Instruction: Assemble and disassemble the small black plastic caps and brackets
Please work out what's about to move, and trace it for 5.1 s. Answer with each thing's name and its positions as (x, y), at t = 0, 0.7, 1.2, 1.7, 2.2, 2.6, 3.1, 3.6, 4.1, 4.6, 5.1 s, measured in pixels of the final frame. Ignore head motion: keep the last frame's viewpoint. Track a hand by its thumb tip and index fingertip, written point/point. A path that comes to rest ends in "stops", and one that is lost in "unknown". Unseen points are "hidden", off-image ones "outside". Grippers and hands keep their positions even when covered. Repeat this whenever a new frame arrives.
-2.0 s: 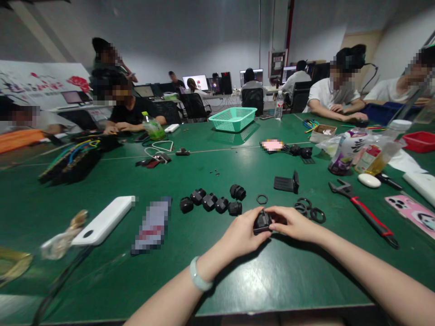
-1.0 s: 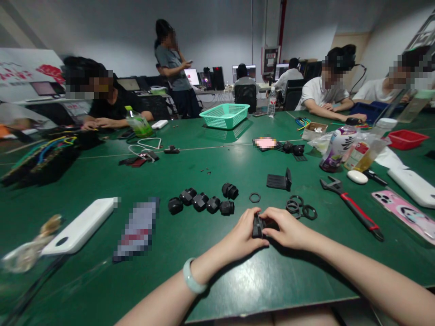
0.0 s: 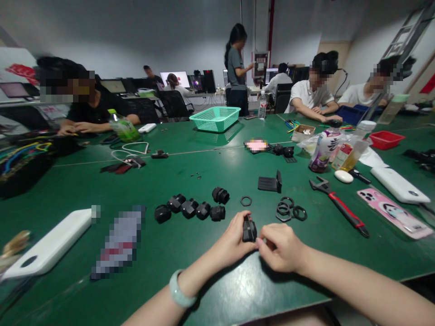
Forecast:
right hand: (259, 242)/(258, 244) (262, 234)/(264, 234) (265, 226)/(271, 232) (264, 228)/(267, 232) (260, 231)/(259, 233) (262, 227)/(259, 229) (261, 234)/(253, 222) (265, 228)/(260, 218) (262, 237)/(257, 226) (259, 233)/(255, 224) (260, 239)/(253, 223)

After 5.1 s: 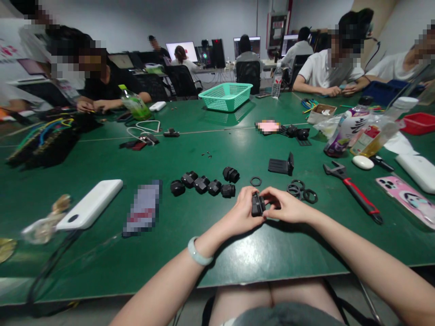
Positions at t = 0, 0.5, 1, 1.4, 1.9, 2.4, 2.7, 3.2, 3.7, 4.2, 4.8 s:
black plastic threaded cap: (256, 206) (256, 206) (255, 207) (255, 207) (254, 206) (253, 206) (254, 206) (252, 205) (244, 202) (236, 196) (234, 193)
black slotted L-bracket: (260, 204) (260, 204) (259, 205) (259, 207) (258, 205) (258, 204) (258, 205) (257, 203) (248, 199) (240, 196) (238, 194)
black hex ring nut: (263, 204) (262, 205) (262, 206) (263, 207) (263, 205) (262, 206) (267, 207) (267, 217) hidden hidden hidden
left hand: (265, 218)/(262, 194) (264, 220)/(262, 196) (264, 222)/(261, 196) (264, 221)/(260, 196) (262, 220)/(259, 196) (262, 219)/(260, 196) (262, 220)/(259, 195) (261, 217)/(256, 192) (249, 210)/(252, 191) (237, 202)/(242, 186) (233, 198)/(239, 185)
right hand: (267, 215)/(260, 200) (269, 216)/(263, 208) (265, 213)/(261, 203) (267, 216)/(261, 202) (267, 214)/(261, 198) (268, 214)/(259, 203) (270, 209)/(271, 212) (267, 217)/(263, 203) (286, 191)/(286, 185) (262, 198)/(260, 188) (280, 169)/(276, 168)

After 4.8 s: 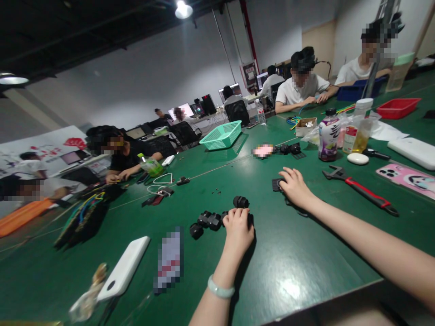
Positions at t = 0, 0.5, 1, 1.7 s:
black plastic threaded cap: (249, 220) (248, 222) (259, 226) (256, 221)
black slotted L-bracket: (253, 220) (252, 221) (264, 224) (275, 187)
left hand: (249, 225)/(251, 212) (246, 232)/(250, 207) (264, 237)/(260, 210) (257, 228)/(254, 206)
right hand: (284, 186)/(281, 186) (277, 196)/(276, 191) (268, 237)/(257, 215) (279, 192)/(278, 176)

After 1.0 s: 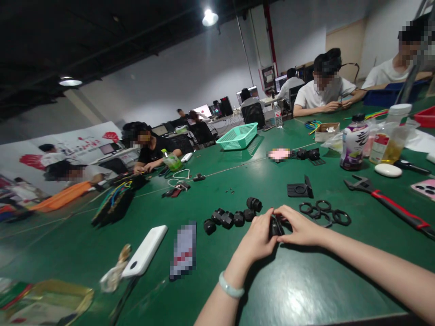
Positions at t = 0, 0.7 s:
black slotted L-bracket: (279, 225) (291, 190)
left hand: (277, 239)/(275, 211) (270, 229)/(269, 206)
right hand: (282, 240)/(272, 215) (296, 196)/(295, 179)

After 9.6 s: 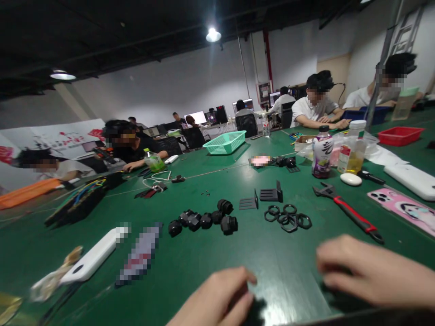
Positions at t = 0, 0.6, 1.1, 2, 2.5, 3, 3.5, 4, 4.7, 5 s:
black plastic threaded cap: (175, 227) (175, 227) (175, 227) (175, 227) (175, 227) (194, 225) (218, 221) (250, 217) (248, 243) (252, 241)
black slotted L-bracket: (273, 194) (272, 195) (274, 198) (276, 196) (284, 198) (300, 195) (265, 242) (263, 231) (263, 239) (263, 238)
left hand: (246, 296)/(254, 290) (236, 214)/(239, 207) (236, 215)/(236, 210) (239, 214)/(238, 211) (238, 214)/(236, 214) (193, 213)/(187, 208) unknown
right hand: (314, 263)/(304, 251) (282, 198)/(278, 186) (285, 199)/(282, 189) (282, 192)/(283, 185) (292, 187)/(283, 185) (302, 183)/(297, 176) (274, 211)/(264, 214) (261, 250)/(255, 225) (274, 258)/(255, 226) (272, 258)/(256, 226)

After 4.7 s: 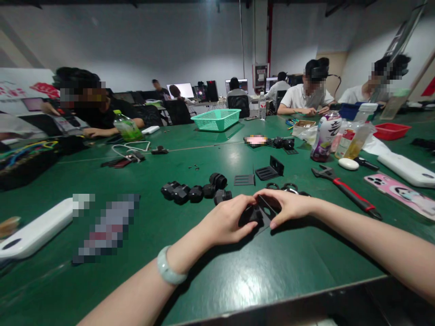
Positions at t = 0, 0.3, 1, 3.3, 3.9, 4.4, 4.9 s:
black slotted L-bracket: (266, 212) (266, 211) (264, 212) (255, 214) (255, 213) stops
black hex ring nut: (269, 193) (269, 193) (269, 193) (269, 193) (269, 193) (271, 197) (262, 212)
left hand: (255, 224)/(259, 205) (256, 222)/(260, 204) (258, 224)/(261, 203) (255, 229)/(262, 198) (256, 229)/(263, 197) (256, 228)/(263, 198) (257, 222)/(258, 191)
right hand: (276, 232)/(254, 200) (273, 233)/(255, 201) (268, 236)/(253, 201) (316, 187)/(306, 191) (273, 200)/(262, 186) (274, 204)/(264, 190) (270, 226)/(259, 204)

